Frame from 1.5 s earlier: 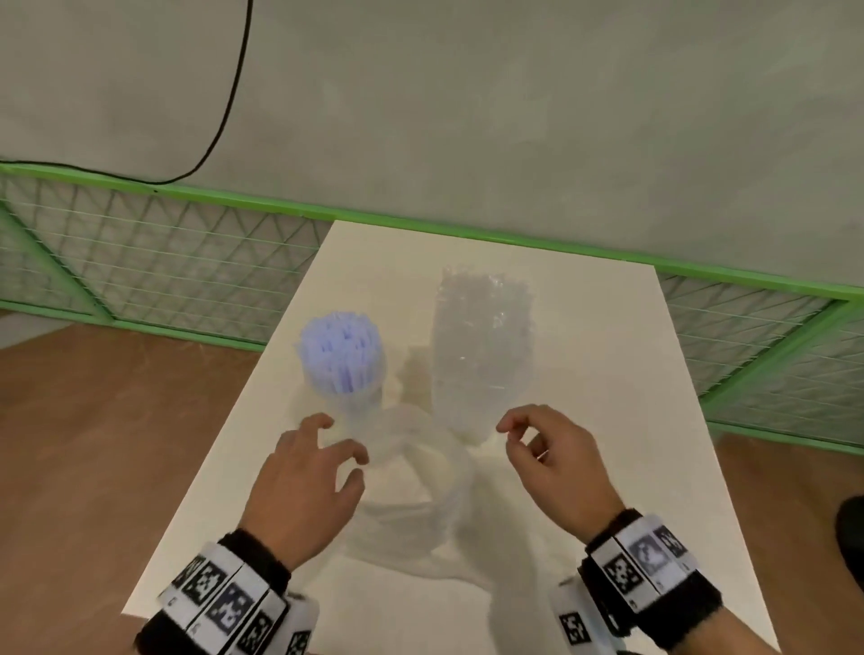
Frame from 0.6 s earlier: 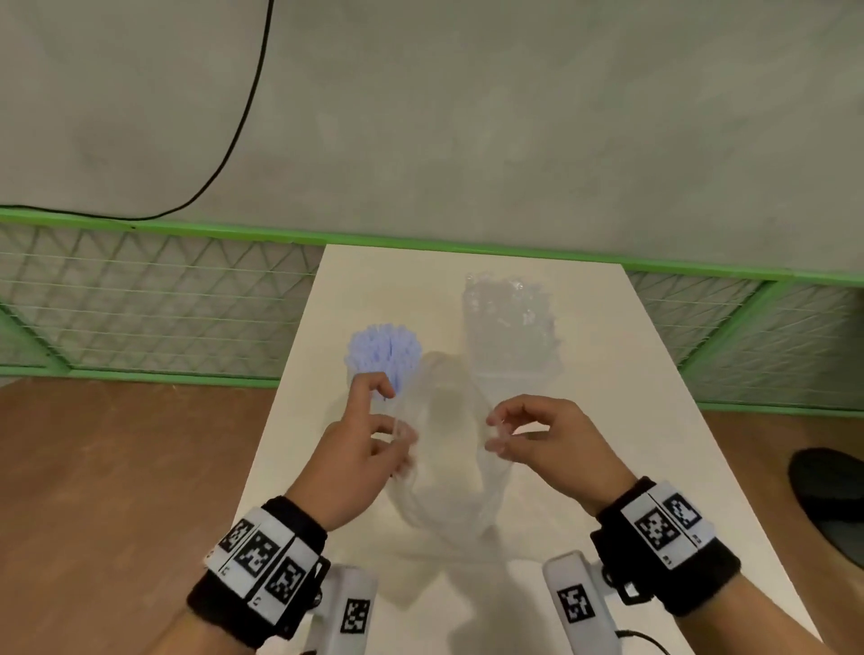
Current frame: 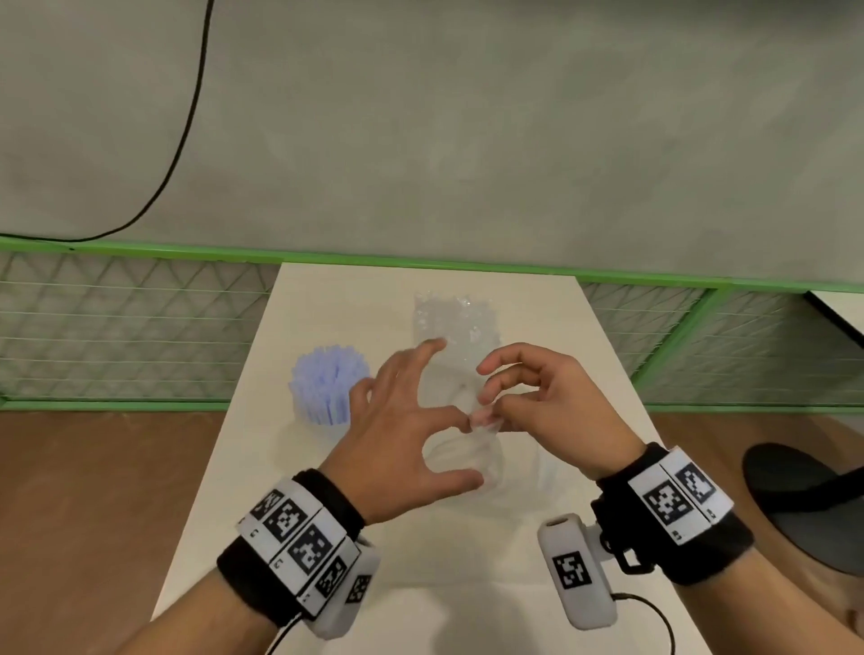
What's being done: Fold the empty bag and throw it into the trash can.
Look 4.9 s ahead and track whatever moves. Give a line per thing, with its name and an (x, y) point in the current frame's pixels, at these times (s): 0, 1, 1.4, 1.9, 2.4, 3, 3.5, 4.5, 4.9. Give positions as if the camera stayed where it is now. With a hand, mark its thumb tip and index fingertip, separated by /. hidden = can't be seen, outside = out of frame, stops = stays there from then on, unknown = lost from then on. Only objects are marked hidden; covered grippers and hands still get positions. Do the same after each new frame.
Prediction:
translucent empty plastic bag: (473, 439) (494, 403) (491, 398) (506, 378) (481, 378) (470, 363) (466, 362) (494, 366) (509, 396)
left hand: (486, 478)/(476, 437) (386, 350)/(390, 320) (384, 344)/(373, 344) (415, 397)/(412, 329) (418, 418)/(416, 316) (500, 385)/(459, 316) (420, 384)/(417, 299) (429, 370)/(448, 338) (438, 352)/(446, 370)
right hand: (501, 404)/(482, 376) (622, 297)/(620, 300) (608, 326)/(552, 328) (590, 354)/(609, 316) (509, 404)/(534, 319) (492, 386)/(516, 284) (517, 350)/(531, 297) (541, 361)/(522, 322) (546, 366)/(559, 369)

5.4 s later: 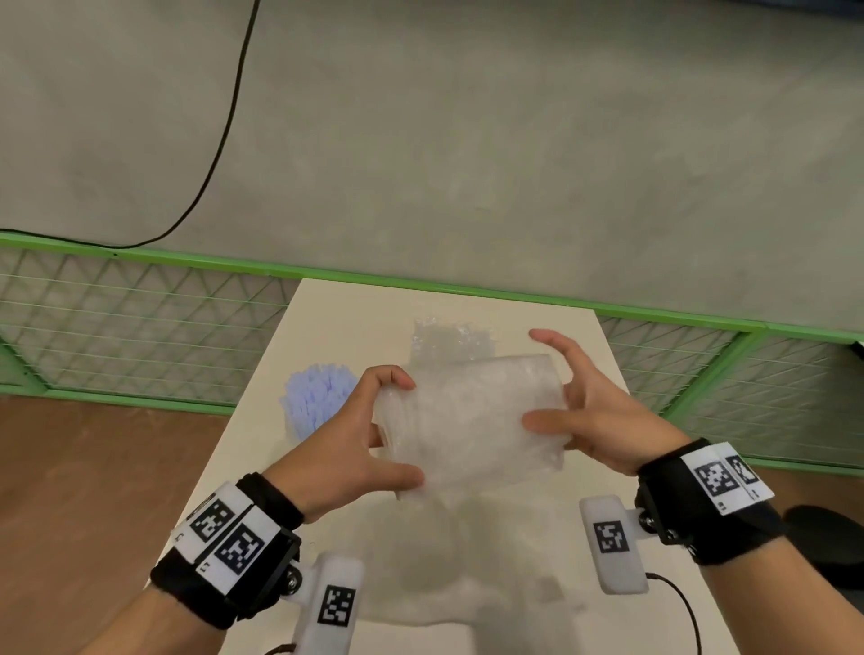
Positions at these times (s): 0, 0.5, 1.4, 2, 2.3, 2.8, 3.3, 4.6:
translucent empty plastic bag: (473, 423) (479, 388) (475, 424) (363, 480) (333, 515) (367, 526) (392, 494) (392, 503)
clear empty plastic bag: (452, 567) (452, 567) (452, 567) (452, 567) (438, 559) (487, 489) (493, 509) (520, 508)
left hand: (430, 480)/(416, 389) (441, 431)/(401, 362) (463, 455)/(447, 397) (339, 509)/(366, 453) (319, 545)/(336, 492) (386, 531)/(385, 488) (420, 461)/(428, 443) (417, 471)/(408, 474)
right hand: (523, 416)/(528, 332) (499, 405)/(475, 401) (522, 358)/(484, 370) (457, 547)/(464, 527) (469, 588)/(471, 584) (542, 480)/(537, 480) (551, 451)/(540, 434) (556, 479)/(571, 362)

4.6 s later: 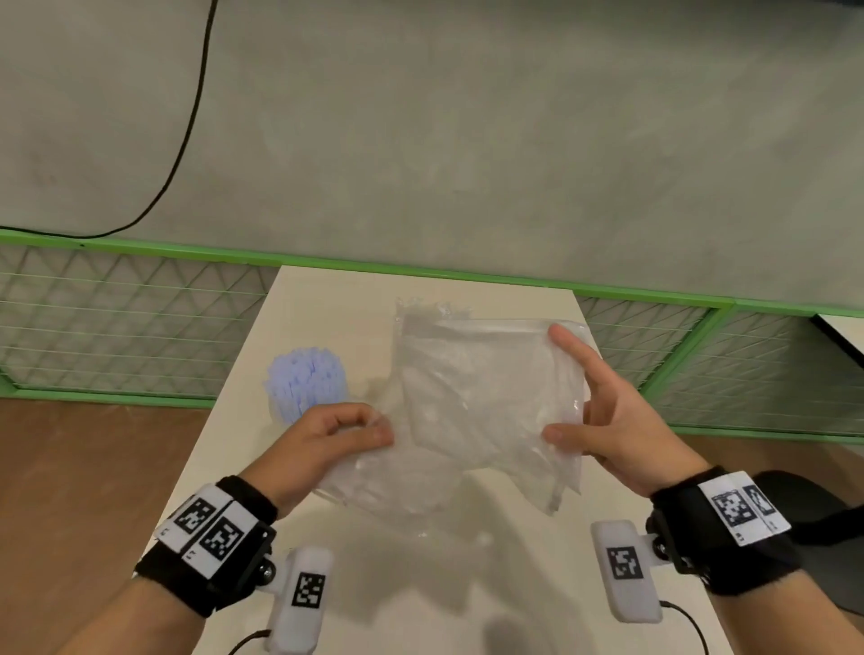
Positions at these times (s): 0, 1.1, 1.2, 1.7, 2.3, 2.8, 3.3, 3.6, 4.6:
translucent empty plastic bag: (378, 473) (427, 449) hidden hidden hidden hidden hidden hidden hidden
clear empty plastic bag: (479, 412) (470, 412) (472, 408) (435, 439) (470, 453) (456, 482) (443, 473) (447, 470) (386, 416)
left hand: (401, 440)/(393, 446) (442, 451)/(439, 380) (445, 440)/(447, 366) (464, 433)/(456, 355) (465, 453)/(472, 379) (436, 436)/(444, 376) (423, 437)/(446, 376) (442, 400)/(453, 421) (424, 400)/(417, 357)
right hand: (534, 443)/(547, 332) (477, 440)/(528, 313) (476, 438)/(524, 318) (478, 452)/(460, 361) (462, 412)/(458, 374) (446, 440)/(434, 403) (471, 449)/(433, 397) (462, 410)/(438, 384) (432, 375)/(419, 370)

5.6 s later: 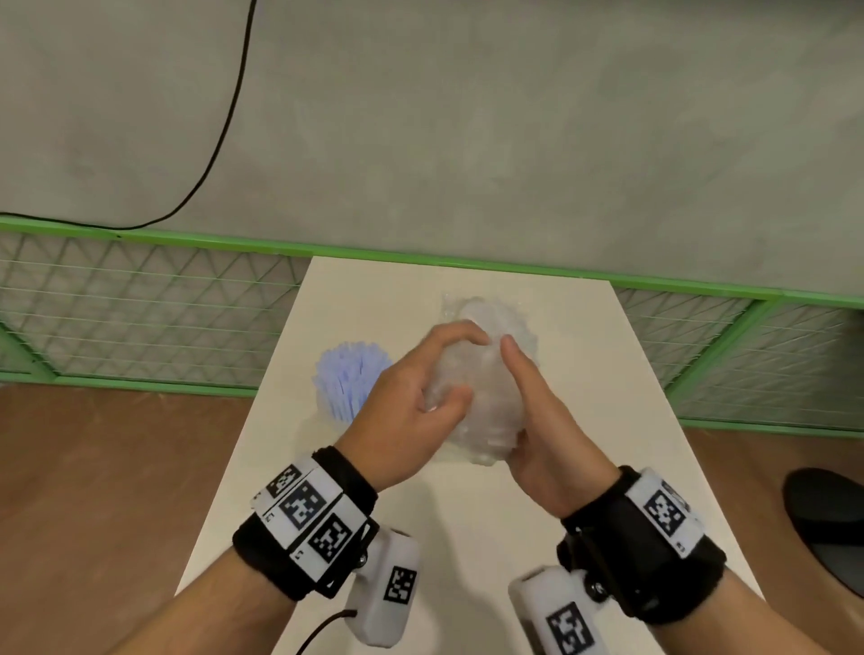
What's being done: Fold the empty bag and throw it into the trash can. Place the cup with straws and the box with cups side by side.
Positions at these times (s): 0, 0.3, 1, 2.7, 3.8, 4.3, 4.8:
clear empty plastic bag: (479, 388) (456, 389) hidden hidden hidden hidden hidden
cup of blue straws: (351, 385) (351, 385) (351, 385) (351, 385) (414, 385) (432, 330) (436, 258)
clear plastic box of cups: (489, 311) (489, 311) (489, 311) (489, 311) (574, 383) (539, 304) (508, 234)
left hand: (465, 388)/(487, 334) (482, 396)/(470, 321) unknown
right hand: (503, 338)/(458, 349) (472, 374)/(443, 377) unknown

